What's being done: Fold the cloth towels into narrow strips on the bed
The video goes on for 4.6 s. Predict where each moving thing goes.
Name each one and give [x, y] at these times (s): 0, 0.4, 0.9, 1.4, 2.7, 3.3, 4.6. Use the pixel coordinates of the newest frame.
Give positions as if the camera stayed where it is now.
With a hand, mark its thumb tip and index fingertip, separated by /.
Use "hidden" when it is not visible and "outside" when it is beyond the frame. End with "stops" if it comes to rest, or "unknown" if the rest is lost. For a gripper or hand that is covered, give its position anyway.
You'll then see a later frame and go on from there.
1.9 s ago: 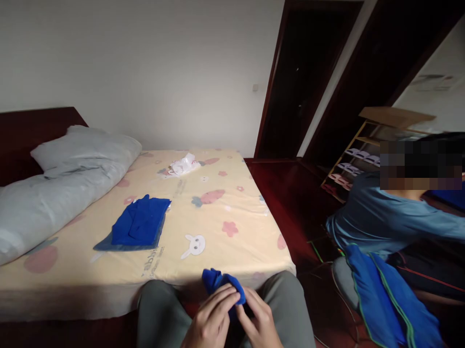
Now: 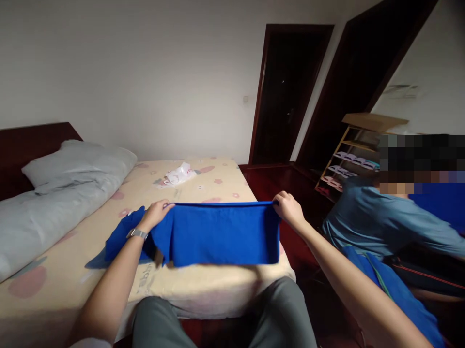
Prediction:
blue cloth towel: [222, 233] [217, 206] [217, 233] [217, 248] [216, 240] [218, 242] [221, 248]
left hand: [175, 205]/[171, 210] [170, 221]/[171, 219] [173, 258]/[178, 252] [164, 252]/[165, 250] [172, 225]/[169, 221] [160, 266]/[159, 267] [222, 272]/[226, 267]
right hand: [277, 204]/[275, 204] [272, 210]/[269, 212] [276, 242]/[273, 245] [275, 233]/[271, 235] [261, 216]/[264, 217] [279, 245]/[284, 250] [282, 251]/[285, 253]

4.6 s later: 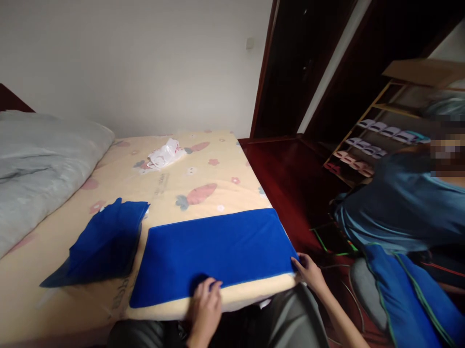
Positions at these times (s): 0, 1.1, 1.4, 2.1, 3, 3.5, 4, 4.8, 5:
blue cloth towel: [216, 253] [213, 255] [205, 256] [178, 274] [162, 276] [219, 297] [212, 252] [212, 258] [215, 260]
left hand: [216, 292]/[221, 282] [304, 271]/[307, 273] [283, 277]/[284, 283] [138, 303]/[134, 302] [118, 303]/[117, 304] [127, 265]/[120, 262] [185, 222]/[182, 229] [182, 299]/[178, 309] unknown
right hand: [291, 255]/[294, 254] [265, 210]/[261, 208] [246, 205]/[245, 206] [155, 235]/[152, 235] [193, 217]/[194, 214] [279, 241]/[277, 232] [233, 213]/[236, 213] [257, 283]/[262, 292] [258, 287]/[261, 294]

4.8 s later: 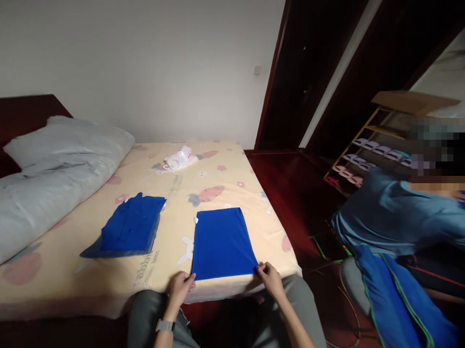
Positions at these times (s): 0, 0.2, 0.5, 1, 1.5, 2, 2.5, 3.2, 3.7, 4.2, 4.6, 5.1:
right hand: [259, 265]/[263, 273] [259, 269]/[262, 275] [253, 236]/[253, 240] [242, 211]/[243, 214] [257, 263]/[259, 270] [256, 267]/[259, 272] [259, 269]/[259, 268] [258, 276]/[254, 271] [258, 275]/[251, 272] [257, 269]/[252, 265] [256, 259]/[253, 259] [256, 255]/[254, 253]

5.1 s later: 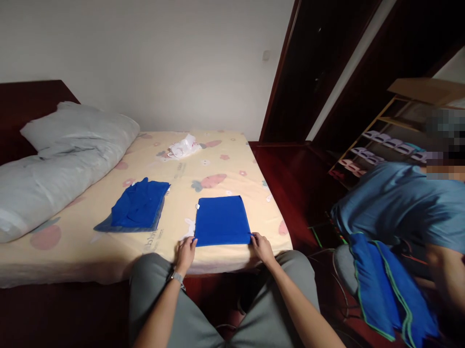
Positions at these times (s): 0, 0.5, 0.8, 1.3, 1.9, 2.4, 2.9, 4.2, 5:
left hand: [196, 240]/[195, 239] [197, 242]/[196, 241] [197, 242]/[195, 239] [218, 259]/[220, 243] [210, 258]/[210, 242] [201, 252]/[207, 243] [195, 247]/[203, 240] [197, 239]/[195, 241] [193, 240]/[195, 235]
right hand: [253, 236]/[251, 235] [251, 239]/[252, 238] [251, 238]/[252, 239] [230, 254]/[227, 241] [242, 254]/[240, 239] [251, 247]/[243, 239] [252, 242]/[246, 235] [251, 239]/[250, 236] [252, 235]/[250, 236]

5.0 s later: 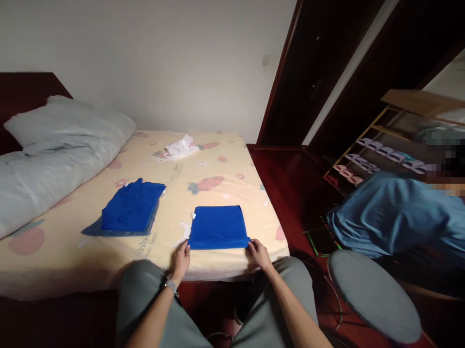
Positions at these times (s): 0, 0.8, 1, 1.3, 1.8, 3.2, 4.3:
left hand: [188, 246]/[189, 240] [191, 246]/[191, 242] [191, 245]/[190, 242] [191, 248]/[190, 245] [201, 254]/[205, 245] [191, 252]/[197, 246] [190, 236]/[191, 235]
right hand: [249, 241]/[246, 242] [248, 241]/[250, 248] [248, 243]/[248, 247] [248, 246]/[247, 246] [246, 246]/[245, 240] [248, 249]/[243, 241] [249, 232]/[246, 232]

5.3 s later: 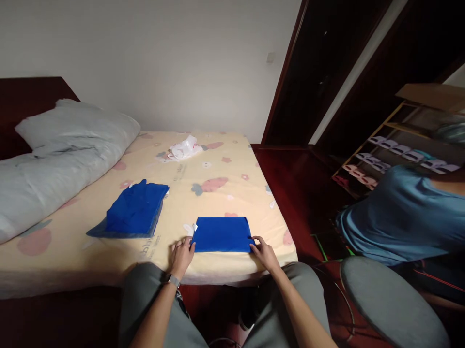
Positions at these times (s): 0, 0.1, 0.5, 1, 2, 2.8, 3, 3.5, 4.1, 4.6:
left hand: [194, 244]/[194, 240] [194, 245]/[194, 241] [207, 256]/[213, 244] [204, 258]/[207, 242] [196, 234]/[194, 229] [197, 239]/[198, 231] [207, 244]/[211, 232] [199, 244]/[207, 233] [218, 244]/[224, 229] [201, 244]/[209, 232]
right hand: [252, 244]/[251, 239] [252, 245]/[251, 240] [246, 250]/[242, 240] [241, 257]/[238, 242] [251, 233]/[250, 233] [252, 234]/[252, 230] [245, 239]/[242, 229] [248, 241]/[240, 230] [218, 251]/[214, 235] [247, 242]/[239, 230]

